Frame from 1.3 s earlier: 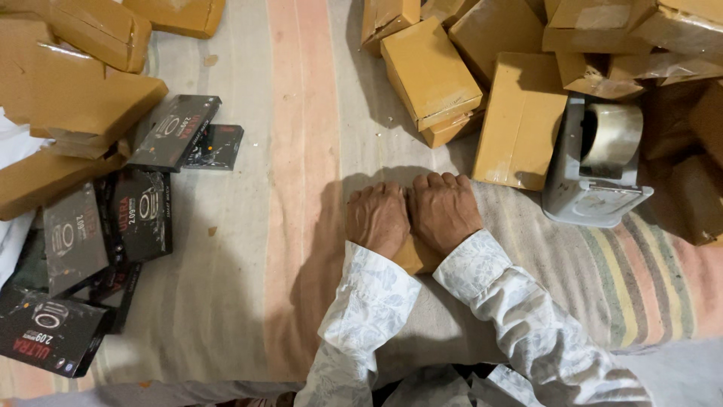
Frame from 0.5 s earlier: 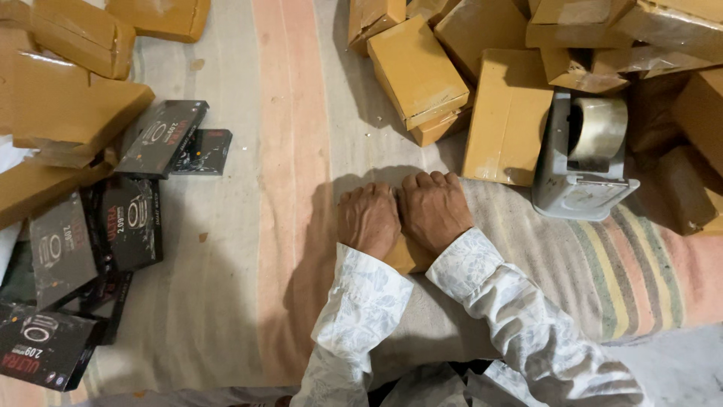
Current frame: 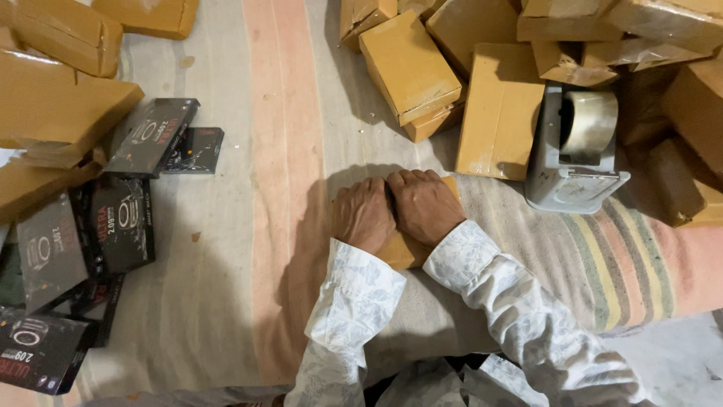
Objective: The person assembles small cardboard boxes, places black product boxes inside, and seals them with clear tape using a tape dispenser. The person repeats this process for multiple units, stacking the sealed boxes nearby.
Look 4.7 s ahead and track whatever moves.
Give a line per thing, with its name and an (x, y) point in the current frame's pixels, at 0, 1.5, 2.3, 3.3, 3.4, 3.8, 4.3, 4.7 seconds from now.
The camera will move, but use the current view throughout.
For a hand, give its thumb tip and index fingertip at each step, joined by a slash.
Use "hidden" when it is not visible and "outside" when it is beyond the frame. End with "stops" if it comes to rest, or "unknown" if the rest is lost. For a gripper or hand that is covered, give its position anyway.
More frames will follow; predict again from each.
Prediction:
taped brown cardboard box: (399, 230) (397, 229) (400, 230) (397, 243) (405, 250) (413, 264) (408, 251) (405, 245)
left hand: (380, 198)/(380, 194) (377, 216)/(347, 193) (374, 187)/(353, 193) (393, 291)/(335, 279) (384, 267)/(337, 255) (398, 207)/(392, 172) (391, 200)/(388, 173) (389, 249)/(380, 209)
right hand: (394, 197)/(396, 187) (421, 214)/(439, 179) (420, 187)/(444, 179) (408, 229)/(430, 195) (421, 239)/(443, 222) (402, 197)/(401, 176) (433, 217)/(450, 184) (424, 266)/(429, 230)

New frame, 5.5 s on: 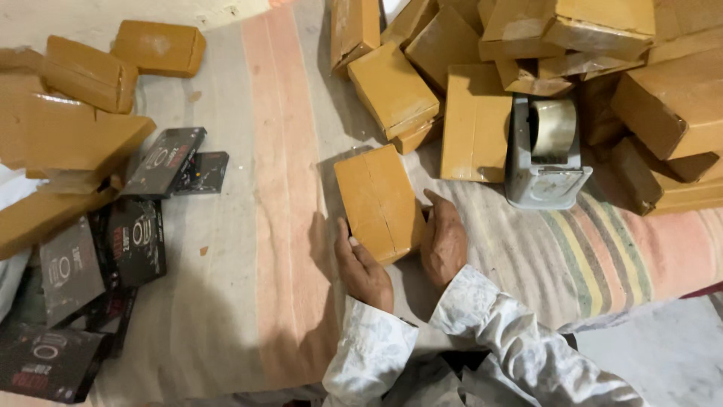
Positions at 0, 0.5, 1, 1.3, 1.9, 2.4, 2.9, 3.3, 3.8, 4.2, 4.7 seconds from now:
taped brown cardboard box: (381, 205) (387, 209) (391, 236) (400, 232) (403, 233) (406, 262) (394, 59) (383, 24) (371, 40) stops
left hand: (356, 238)/(342, 218) (361, 204)/(358, 185) (384, 229)/(356, 203) (387, 208)/(371, 206) (370, 230)/(344, 209) (330, 241)/(329, 221) (334, 237)/(341, 234) (342, 232)/(340, 234) (342, 232)/(344, 234) (326, 232)/(333, 231) (145, 179)/(174, 192)
right hand: (433, 209)/(429, 188) (402, 254)/(408, 240) (406, 197)/(414, 186) (402, 208)/(417, 181) (440, 200)/(460, 186) (449, 258)/(448, 250) (429, 69)/(430, 81) (399, 41)/(415, 49) (392, 118)/(402, 106) (382, 271)/(379, 260) (374, 278)/(373, 267)

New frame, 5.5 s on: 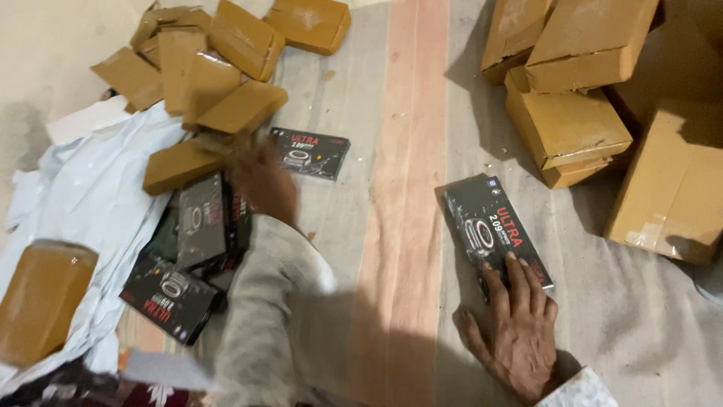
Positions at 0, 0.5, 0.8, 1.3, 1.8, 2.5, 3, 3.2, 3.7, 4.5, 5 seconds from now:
brown cardboard box with end flap: (242, 109) (246, 106) (290, 120) (418, 207) stops
open-ended brown cardboard box: (188, 164) (188, 164) (188, 164) (188, 164) (206, 148) (201, 146) (254, 140) (318, 172) (343, 184) stops
black ULTRA product box: (201, 219) (201, 219) (201, 219) (201, 219) (201, 219) (201, 219) (201, 219) (201, 219) (201, 219) (297, 204) (329, 224)
black ULTRA product box: (238, 215) (238, 215) (238, 215) (238, 215) (238, 215) (238, 215) (238, 215) (238, 215) (238, 215) (319, 244) (337, 275)
black ULTRA product box: (169, 297) (169, 297) (169, 297) (169, 297) (169, 297) (169, 297) (169, 297) (169, 297) (180, 296) (198, 294) (220, 300)
black ULTRA product box: hidden hidden hidden hidden hidden hidden hidden (213, 166) (213, 166) (268, 166) (283, 175)
left hand: (274, 155)/(267, 131) (241, 137)/(221, 123) (305, 157)/(298, 152) (298, 163)/(272, 133) (272, 160)/(266, 160) (256, 152)/(243, 148) (301, 164)/(299, 167) (348, 213)/(349, 204) (183, 215)/(114, 235) (275, 195)/(234, 194) (264, 182)/(244, 189)
right hand: (464, 315)/(491, 266) (466, 309)/(487, 262) (462, 313)/(483, 265) (464, 320)/(484, 273) (463, 318)/(481, 273) (463, 317)/(479, 271) (463, 320)/(480, 273) (466, 327)/(483, 279) (470, 329)/(490, 285) (465, 332)/(482, 284) (463, 333)/(480, 286)

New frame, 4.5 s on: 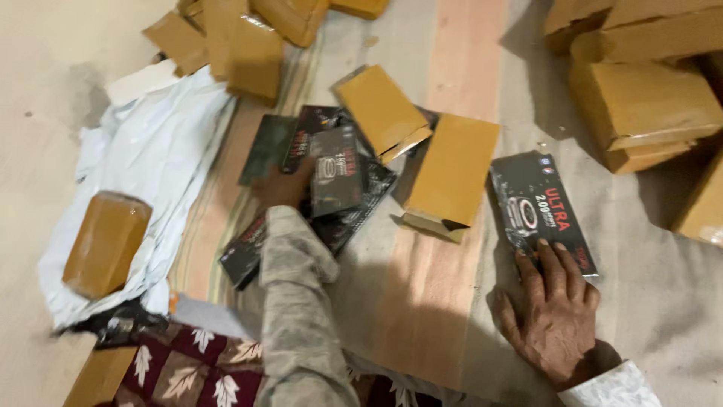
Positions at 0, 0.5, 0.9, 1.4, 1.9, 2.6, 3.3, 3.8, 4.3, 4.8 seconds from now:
brown cardboard box with end flap: (452, 172) (452, 172) (452, 172) (452, 172) (452, 172) (452, 172) (486, 208) (468, 210) (471, 216) (564, 273)
open-ended brown cardboard box: (382, 112) (382, 112) (391, 82) (397, 121) (407, 160) (391, 167) stops
black ULTRA product box: (542, 217) (542, 217) (542, 217) (546, 215) (565, 222) (580, 241) (708, 286) stops
black ULTRA product box: (336, 171) (352, 224) stops
black ULTRA product box: (356, 211) (364, 249) stops
black ULTRA product box: (244, 253) (264, 262) stops
black ULTRA product box: (308, 133) (322, 143) (291, 185) stops
left hand: (314, 163)/(275, 162) (304, 150)/(285, 156) (380, 80)/(342, 66) (387, 118)/(348, 98) (374, 175)/(332, 158) (476, 265)/(456, 255) (558, 324)/(564, 299) (510, 239)/(540, 222) (527, 289)/(536, 286) (647, 380)/(603, 334)
right hand: (503, 301)/(524, 254) (500, 302)/(522, 256) (497, 299)/(519, 249) (498, 296)/(523, 249) (519, 312)/(540, 271) (540, 314)/(609, 264) (690, 406)/outside outside/(713, 387) outside/(717, 387) outside

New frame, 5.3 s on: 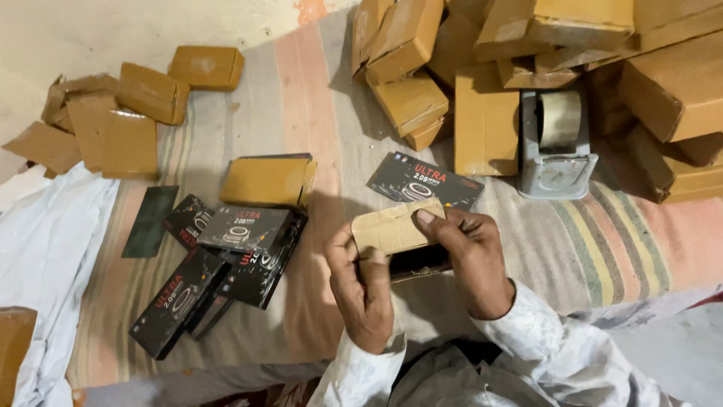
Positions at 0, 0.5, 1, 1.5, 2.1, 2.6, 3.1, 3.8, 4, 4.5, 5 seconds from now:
brown cardboard box with end flap: (401, 243) (388, 255) (395, 278) (407, 257) (402, 256) (400, 249) (396, 229) (394, 232) (395, 230) stops
black ULTRA product box: (424, 183) (405, 191) (427, 200) (541, 158) (436, 198) (378, 218) (389, 226) (390, 218) hidden hidden hidden
left hand: (373, 252)/(357, 221) (338, 259)/(364, 243) (320, 296)/(372, 260) (329, 269)/(379, 236) (345, 223)/(376, 211) (335, 223)/(367, 212) (324, 239)/(367, 200) (349, 216)/(365, 195) (347, 227)/(372, 202) (352, 205)/(369, 195) (366, 214)/(362, 197)
right hand: (426, 216)/(419, 236) (426, 187)/(441, 173) (440, 204)/(458, 199) (497, 228)/(504, 206) (431, 236)/(433, 194) (405, 241)/(425, 152) (406, 245)/(404, 227) (425, 213)/(414, 180) (426, 199)/(410, 187) (416, 199)/(405, 188) (415, 216)/(402, 198)

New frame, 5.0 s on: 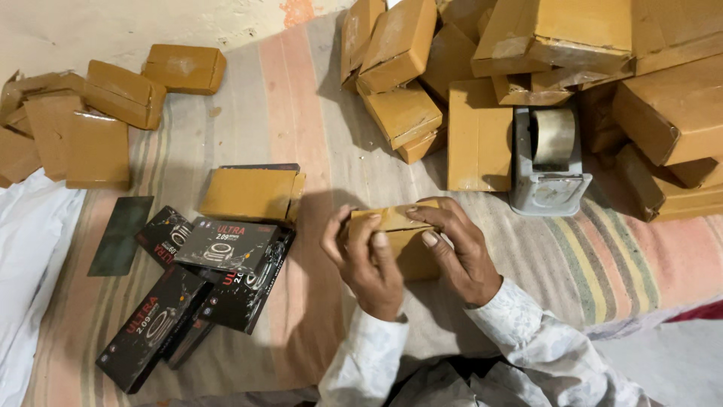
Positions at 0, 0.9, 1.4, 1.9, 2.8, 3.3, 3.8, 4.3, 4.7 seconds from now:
brown cardboard box with end flap: (401, 241) (385, 228) (388, 229) (388, 229) (388, 229) (388, 229) (399, 205) (404, 223) (423, 234)
strip of clear tape: hidden hidden hidden (568, 167) (555, 205) (542, 232) (537, 236) (502, 259) (452, 253)
left hand: (375, 230)/(370, 211) (446, 249)/(448, 203) (545, 204)/(533, 206) (549, 199)/(539, 203) (563, 188)/(562, 206) (529, 208)/(501, 215) (426, 221)/(412, 159) (422, 223)/(379, 201) (430, 249)/(414, 239)
right hand: (427, 234)/(414, 214) (587, 216)/(592, 205) (568, 163)/(566, 170) (587, 161)/(595, 180) (556, 211)/(563, 208) (554, 230)/(564, 213) (556, 234)/(563, 209) (510, 246)/(510, 213) (464, 249)/(474, 208)

